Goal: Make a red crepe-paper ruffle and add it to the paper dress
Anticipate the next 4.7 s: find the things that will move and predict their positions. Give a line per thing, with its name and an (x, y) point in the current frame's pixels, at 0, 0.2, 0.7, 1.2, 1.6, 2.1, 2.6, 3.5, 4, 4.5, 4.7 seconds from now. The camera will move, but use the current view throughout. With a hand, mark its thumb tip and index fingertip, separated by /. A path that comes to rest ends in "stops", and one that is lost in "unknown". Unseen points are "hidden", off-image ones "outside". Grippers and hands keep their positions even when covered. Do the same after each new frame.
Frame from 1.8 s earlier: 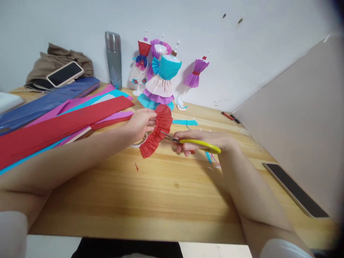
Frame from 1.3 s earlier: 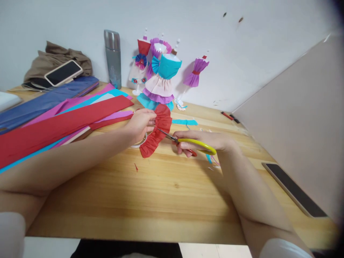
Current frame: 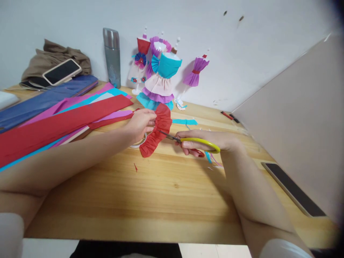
right hand: (179, 145)/(184, 150) (179, 145)/(184, 150) (177, 146)/(184, 149) (178, 147)/(186, 149) (179, 151)/(187, 149) (180, 153)/(187, 150) (177, 150)/(183, 149) (175, 148)/(181, 150) stops

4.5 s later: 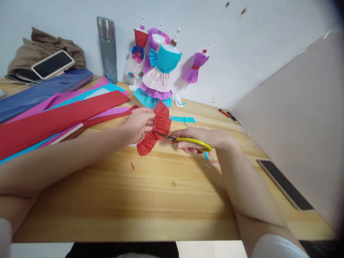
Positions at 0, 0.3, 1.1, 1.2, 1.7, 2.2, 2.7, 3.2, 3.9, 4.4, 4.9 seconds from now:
red crepe-paper ruffle: (157, 129) (157, 129) (157, 130) (157, 129) (157, 129) (157, 128) (156, 129) (154, 130) (156, 130) (157, 132) (165, 135)
scissors with red and yellow handles: (177, 139) (177, 139) (176, 140) (176, 141) (185, 150) (163, 169) stops
right hand: (172, 147)/(177, 148) (173, 147)/(178, 148) (174, 150)/(179, 146) (174, 151)/(177, 146) (183, 162)/(182, 156) (170, 159)/(162, 161) (168, 151)/(154, 150) (166, 155)/(155, 155) (176, 144)/(167, 149) (182, 145)/(176, 149) (181, 108)/(168, 105)

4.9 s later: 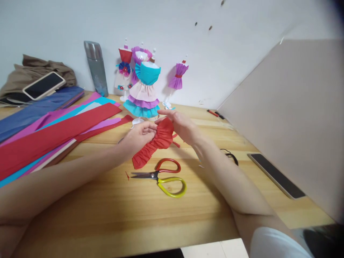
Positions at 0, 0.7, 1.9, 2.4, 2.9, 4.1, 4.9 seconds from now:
red crepe-paper ruffle: (156, 142) (153, 148) (155, 147) (156, 143) (156, 141) (134, 102) (137, 87)
white tape roll: hidden hidden (134, 153) (135, 146) (137, 139) hidden hidden
left hand: (156, 134)/(159, 130) (153, 134)/(153, 129) (141, 145)/(147, 142) (144, 152)/(142, 148) (138, 151)/(135, 148) (103, 87)/(100, 96) (115, 60)/(113, 68)
right hand: (166, 116)/(156, 114) (158, 134)/(151, 124) (158, 129)/(156, 125) (160, 130)/(155, 126) (163, 124)/(161, 120) (156, 92)/(154, 90) (153, 85)/(155, 85)

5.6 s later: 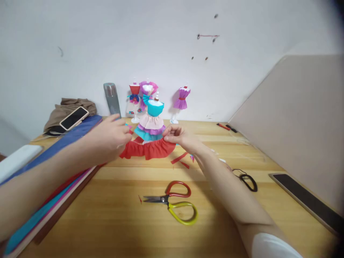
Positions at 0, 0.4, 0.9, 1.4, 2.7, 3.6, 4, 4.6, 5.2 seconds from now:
red crepe-paper ruffle: (148, 150) (154, 167) (160, 169) (160, 170) (153, 156) (151, 162) (147, 167) (151, 163) (159, 171)
scissors with red and yellow handles: (167, 200) (167, 200) (167, 200) (167, 200) (176, 184) (181, 171) (173, 178) (173, 199) (167, 198)
white tape roll: hidden (135, 159) (142, 163) (139, 168) (141, 166) (140, 166) (137, 169) (139, 170) (139, 174)
left hand: (126, 140)/(125, 146) (135, 163)/(140, 163) (147, 166)/(150, 162) (164, 161)/(162, 162) (142, 144)/(145, 145) (145, 150)/(150, 149) (144, 149)/(152, 154) (146, 148)/(150, 152) (164, 156)/(163, 166)
right hand: (162, 139)/(164, 136) (165, 156)/(165, 152) (165, 160)/(166, 157) (164, 157)/(161, 158) (180, 201)/(170, 181) (182, 178)/(177, 169) (172, 175)/(175, 186) (182, 207)/(168, 194) (164, 156)/(163, 156)

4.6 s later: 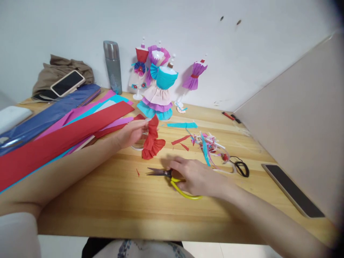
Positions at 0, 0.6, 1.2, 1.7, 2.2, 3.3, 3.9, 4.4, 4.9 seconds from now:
red crepe-paper ruffle: (152, 140) (160, 148) (157, 152) (162, 148) (154, 128) (150, 93) stops
white tape roll: (139, 145) (139, 149) (141, 147) (143, 141) (129, 115) hidden hidden hidden hidden
left hand: (149, 123)/(152, 129) (168, 134)/(165, 143) (162, 125)/(164, 131) (147, 149)/(142, 155) (128, 125)/(131, 128) (126, 70)/(124, 78) (130, 76)/(127, 81) (133, 75)/(132, 80) (143, 74)/(136, 77)
right hand: (178, 182)/(165, 170) (167, 134)/(166, 134) (167, 141)/(167, 146) (169, 136)/(171, 140) (172, 121)/(173, 120) (169, 93)/(170, 91) (167, 96)/(170, 93) (166, 95)/(169, 92) (165, 94)/(169, 91)

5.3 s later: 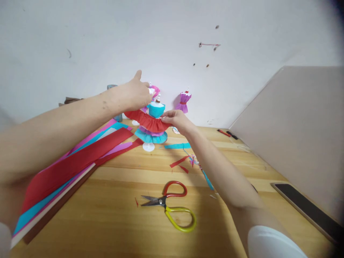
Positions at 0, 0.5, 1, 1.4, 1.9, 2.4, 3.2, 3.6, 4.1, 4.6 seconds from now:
left hand: (139, 103)/(135, 108) (141, 105)/(135, 109) (141, 109)/(137, 111) (142, 109)/(138, 112) (136, 104)/(134, 111) (135, 104)/(134, 112) (140, 109)/(136, 112) (135, 98)/(133, 107) (129, 110)/(128, 117) (135, 119)/(131, 125)

